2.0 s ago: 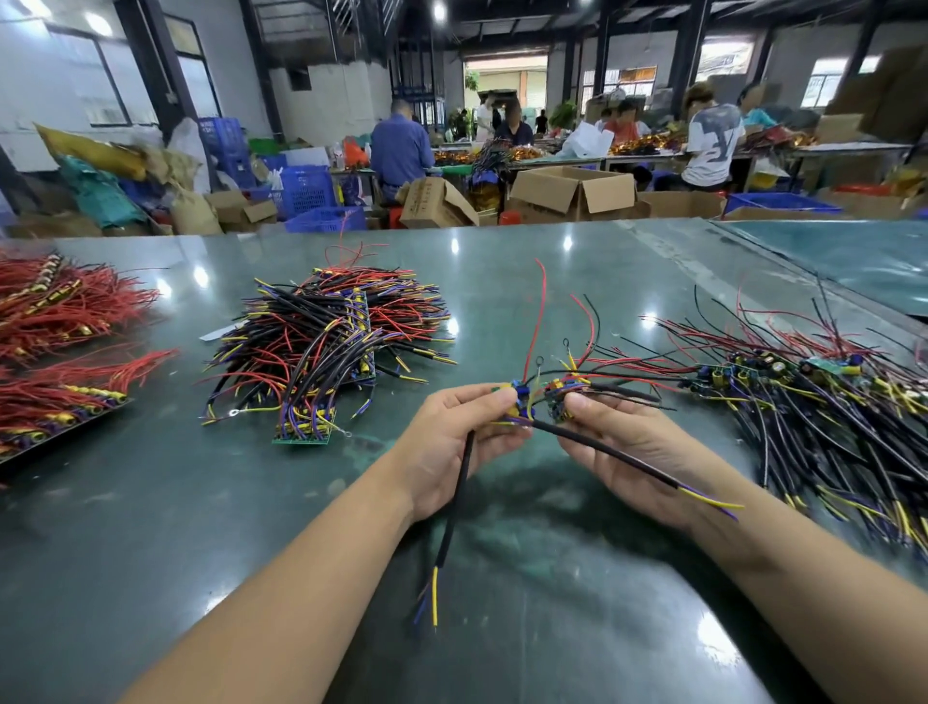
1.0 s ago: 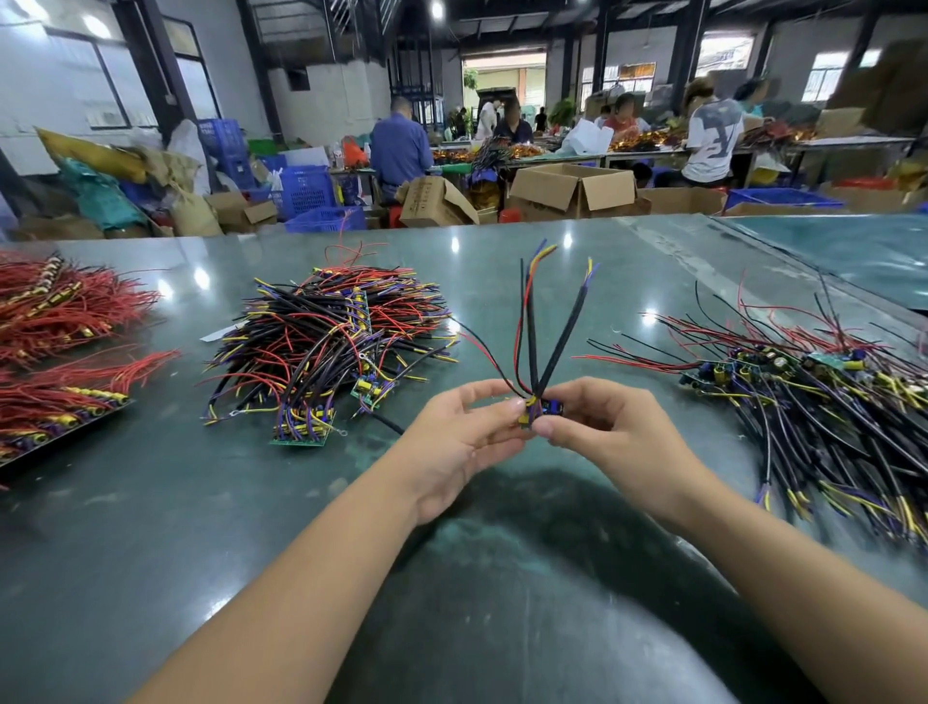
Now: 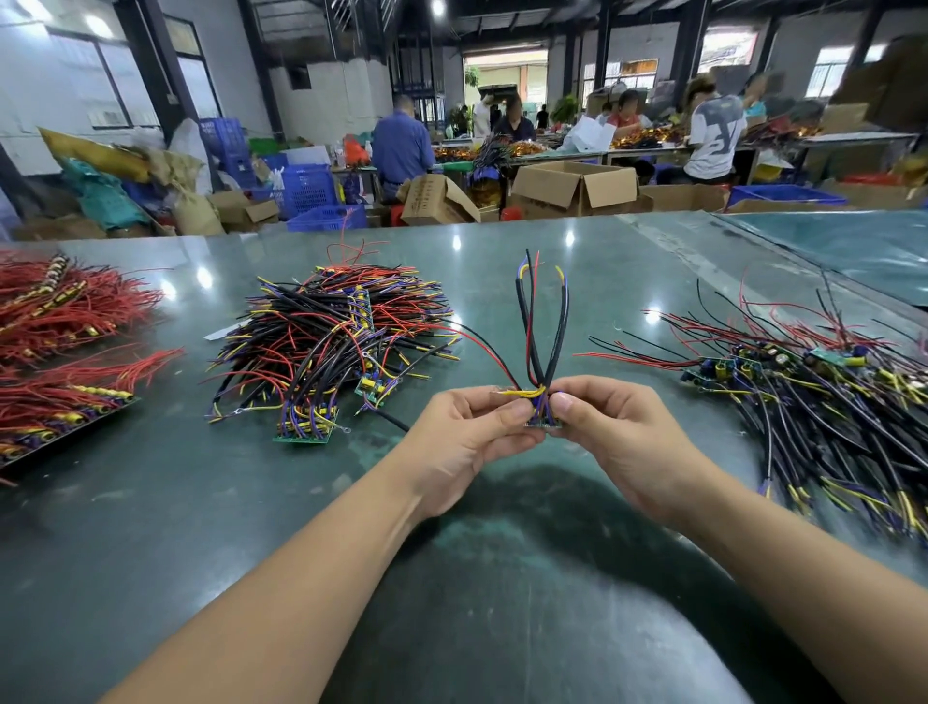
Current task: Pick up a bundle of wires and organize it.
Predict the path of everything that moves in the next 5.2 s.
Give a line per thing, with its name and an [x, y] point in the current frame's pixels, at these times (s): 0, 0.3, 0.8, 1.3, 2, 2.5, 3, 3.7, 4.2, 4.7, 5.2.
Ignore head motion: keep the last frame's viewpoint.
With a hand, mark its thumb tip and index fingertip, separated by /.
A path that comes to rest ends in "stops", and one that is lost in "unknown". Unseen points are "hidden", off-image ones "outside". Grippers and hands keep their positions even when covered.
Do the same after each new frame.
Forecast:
small circuit board with black cable and red lead: [545, 406] [547, 405] [541, 407] [554, 411] [555, 412] [558, 426] [559, 425] [590, 392] [565, 405] [534, 417] [537, 412]
small circuit board with black cable and red lead: [534, 409] [536, 408] [532, 409] [545, 412] [547, 415] [550, 429] [550, 428] [446, 353] [366, 364] hidden hidden
left hand: [529, 411]/[545, 404] [531, 407]/[547, 400] [535, 413]/[540, 394] [550, 424]/[546, 400] [543, 425]/[536, 414] [544, 428]/[538, 418] [543, 425]/[550, 423] [435, 348]/[441, 347] [385, 352]/[358, 320] [503, 384]/[498, 382] [525, 399]/[523, 398]
right hand: [551, 399]/[535, 398] [550, 401]/[537, 398] [544, 405]/[525, 387] [547, 405]/[542, 395] [551, 413]/[546, 414] [557, 421]/[547, 428] [559, 420]/[544, 435] [587, 379]/[585, 389] [560, 396]/[561, 403] [534, 415]/[531, 413] [534, 413]/[537, 408]

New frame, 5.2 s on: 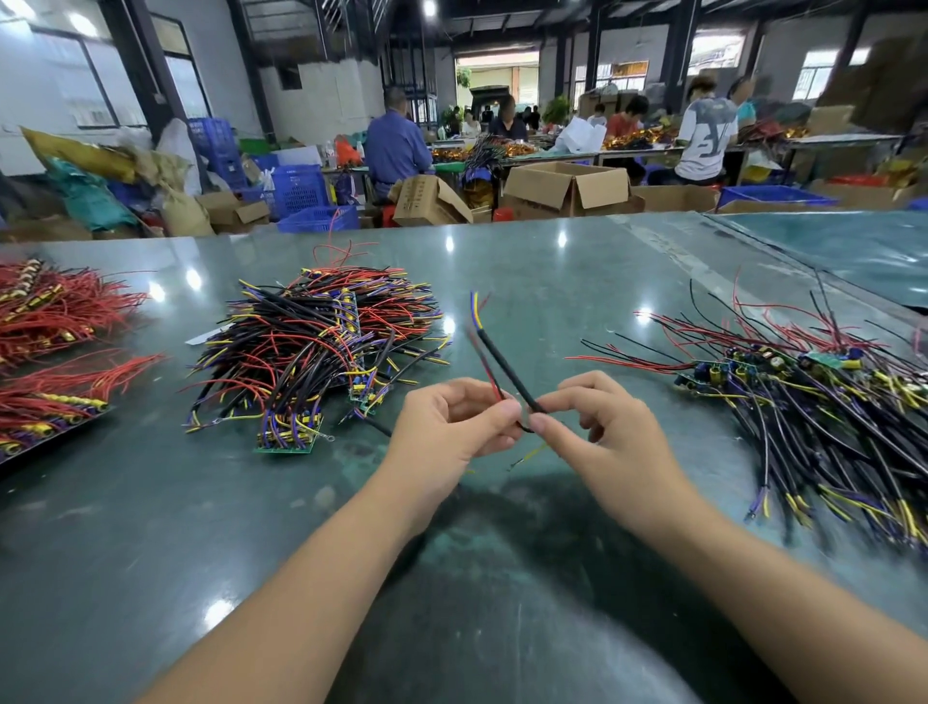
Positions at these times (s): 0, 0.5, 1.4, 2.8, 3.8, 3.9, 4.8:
small circuit board with black cable and red lead: [528, 421] [527, 398] [522, 444] [528, 429] [525, 479] [526, 481] [521, 423]
left hand: [515, 407]/[513, 406] [464, 382]/[453, 370] [471, 381]/[470, 362] [518, 402]/[530, 420] [435, 354]/[454, 379] [430, 354]/[450, 379] [510, 402]/[528, 416]
right hand: [525, 421]/[528, 417] [542, 409]/[566, 400] [510, 456]/[508, 420] [523, 438]/[523, 404] [525, 499]/[521, 464] [527, 502]/[523, 467] [531, 429]/[547, 431]

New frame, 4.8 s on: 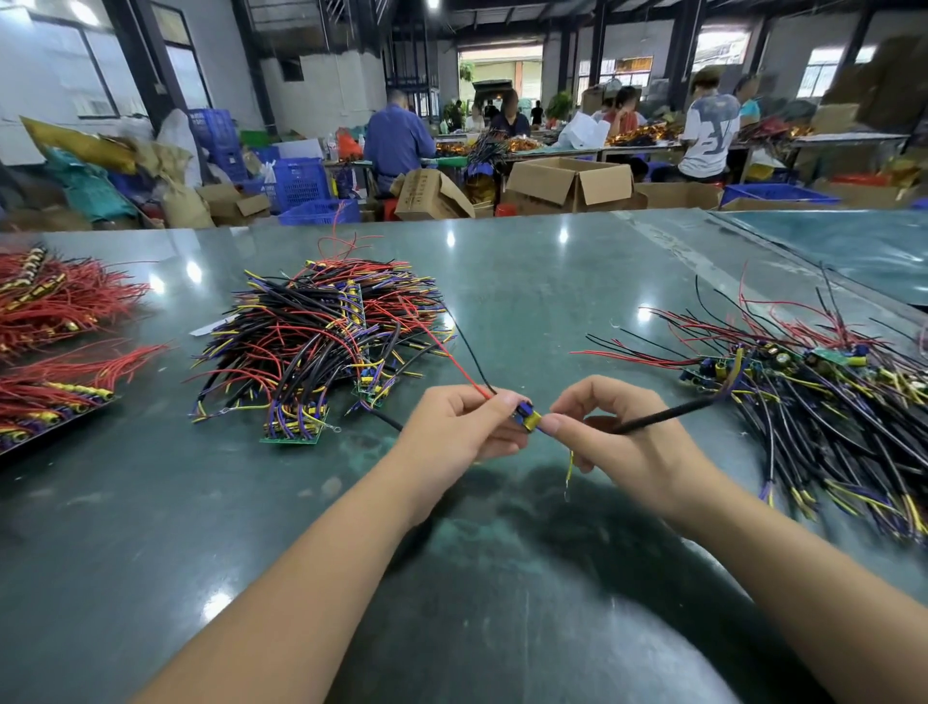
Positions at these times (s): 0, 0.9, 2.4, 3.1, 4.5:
small circuit board with black cable and red lead: [528, 415] [503, 377] [508, 401] [524, 391] [536, 399]
left hand: [517, 395]/[535, 408] [499, 360]/[511, 359] [535, 409]/[529, 388] [531, 393]/[545, 387] [539, 393]/[546, 386]
right hand: [538, 421]/[554, 423] [584, 388]/[590, 367] [562, 416]/[567, 397] [567, 406]/[579, 386] [563, 407]/[572, 388]

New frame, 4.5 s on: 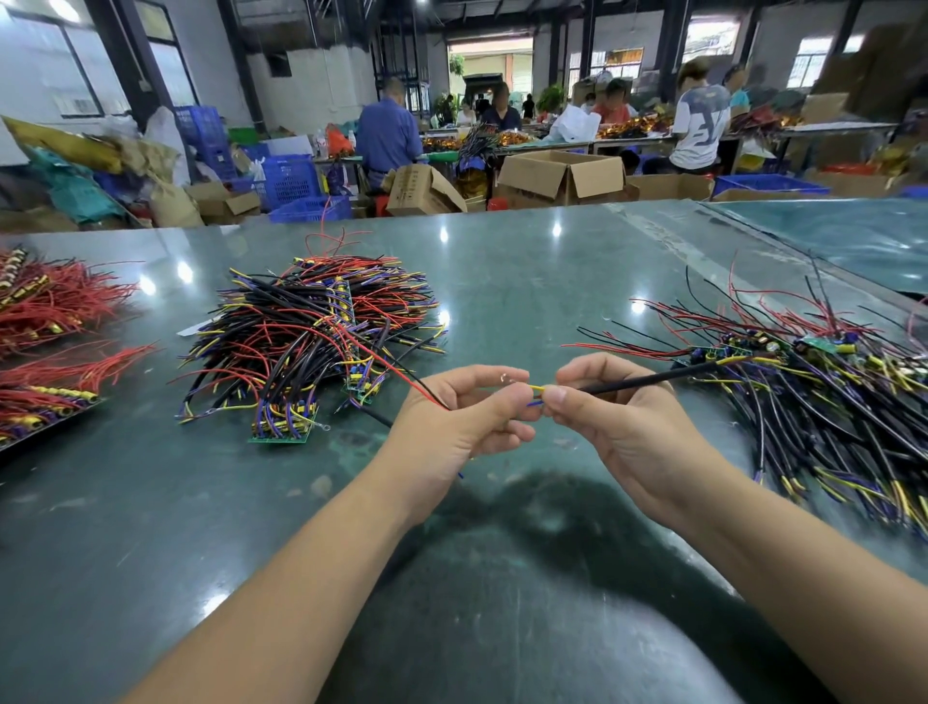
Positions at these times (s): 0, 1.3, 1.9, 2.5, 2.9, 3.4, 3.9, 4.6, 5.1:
small circuit board with black cable and red lead: [525, 393] [469, 377] [451, 370] [460, 384] [471, 383] [481, 379] [505, 382] [535, 379] [536, 370]
left hand: [528, 388]/[535, 380] [469, 358]/[479, 365] [457, 349]/[472, 359] [463, 361]/[474, 367] [475, 360]/[485, 368] [482, 359]/[497, 363] [496, 371]/[514, 366] [503, 386]/[513, 372] [454, 345]/[490, 354]
right hand: [553, 401]/[561, 381] [645, 327]/[620, 327] [641, 307]/[614, 316] [669, 301]/[642, 318] [657, 307]/[597, 329] [599, 335]/[556, 356] [552, 381]/[541, 386] [585, 352]/[564, 361] [566, 379]/[563, 367]

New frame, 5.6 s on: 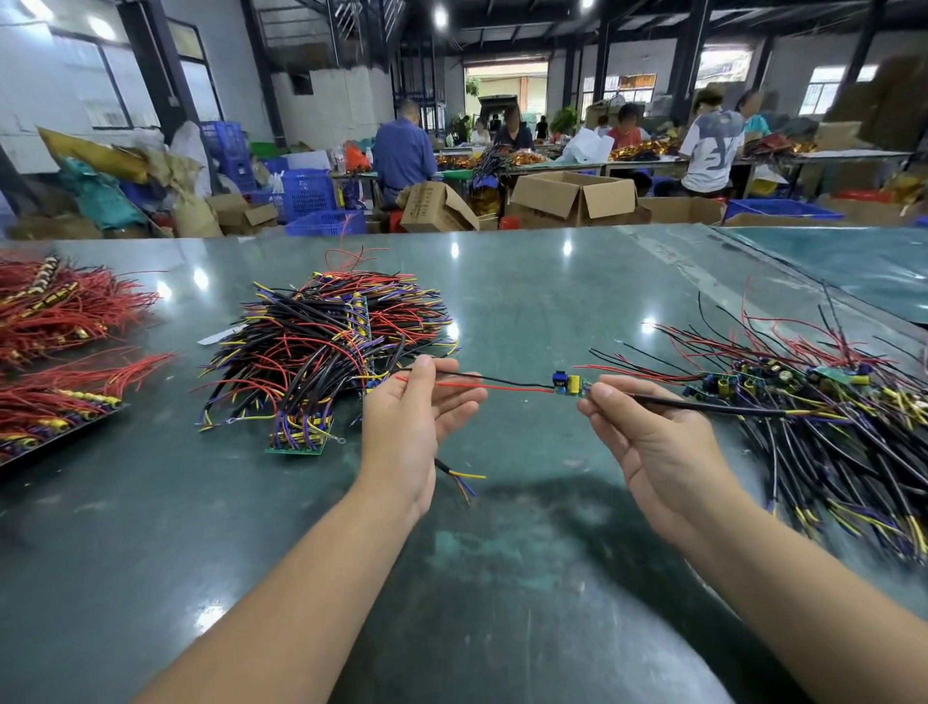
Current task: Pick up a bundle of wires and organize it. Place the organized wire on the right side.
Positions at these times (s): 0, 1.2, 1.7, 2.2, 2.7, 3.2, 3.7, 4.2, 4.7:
small circuit board with black cable and red lead: [568, 383] [570, 364] [566, 370] [530, 381] [523, 367] [768, 374] [750, 371] hidden hidden
left hand: [424, 353]/[457, 365] [413, 351]/[449, 353] [412, 349]/[447, 352] [384, 337]/[418, 334] [370, 315]/[399, 305] [411, 327]/[405, 308] [389, 346]/[387, 323] [386, 401]/[376, 376] [422, 370]/[418, 350]
right hand: [595, 389]/[602, 381] [610, 368]/[634, 361] [610, 371]/[626, 364] [593, 373]/[580, 393] [579, 405]/[560, 404] [814, 405]/[809, 405] [767, 376]/[775, 367] [555, 432]/[535, 411] [562, 433]/[537, 417]

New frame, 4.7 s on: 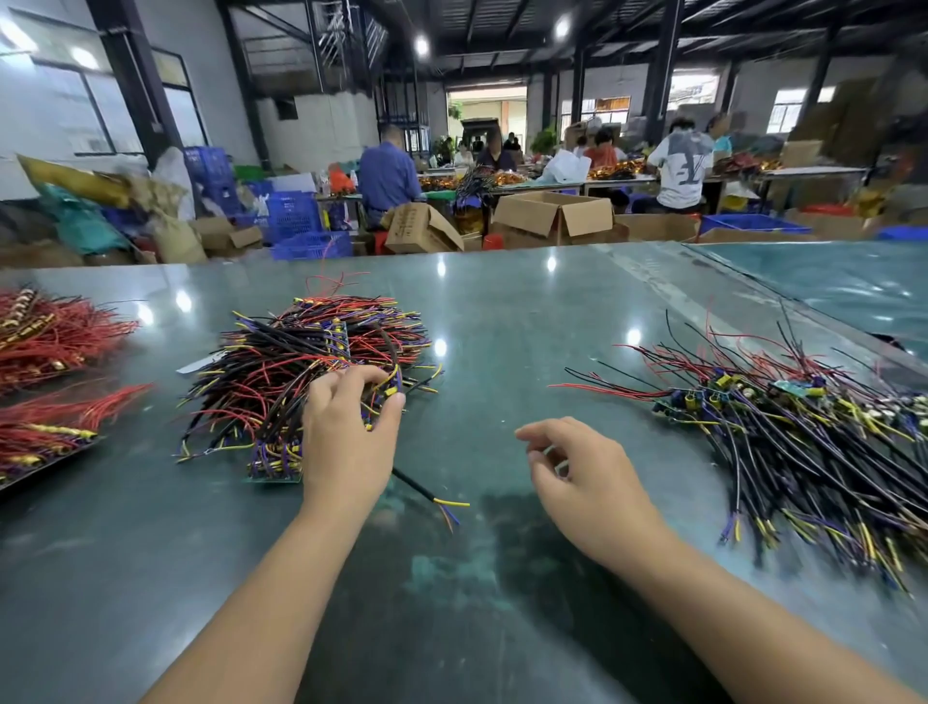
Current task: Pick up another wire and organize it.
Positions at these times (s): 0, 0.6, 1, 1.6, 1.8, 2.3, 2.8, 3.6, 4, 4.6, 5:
small circuit board with black cable and red lead: [389, 385] [515, 459] [487, 430] [496, 400] [514, 395] [544, 395] [507, 412] [502, 425] [477, 427] [467, 430] [431, 415]
left hand: [397, 394]/[392, 375] [521, 439]/[492, 417] [445, 400]/[466, 398] [407, 390]/[434, 383] [388, 388]/[409, 377] [397, 388]/[421, 383] [525, 429]/[512, 392] [491, 417]/[514, 407] [502, 435]/[496, 420] [500, 439]/[490, 424] [458, 418]/[452, 406]
right hand: [533, 452]/[509, 438] [512, 423]/[490, 441] [521, 424]/[507, 423] [551, 403]/[541, 393] [568, 396]/[557, 385] [595, 394]/[587, 385] [554, 404]/[549, 395] [530, 414]/[537, 408] [531, 409]/[537, 417] [524, 412]/[535, 421] [608, 362]/[604, 371]

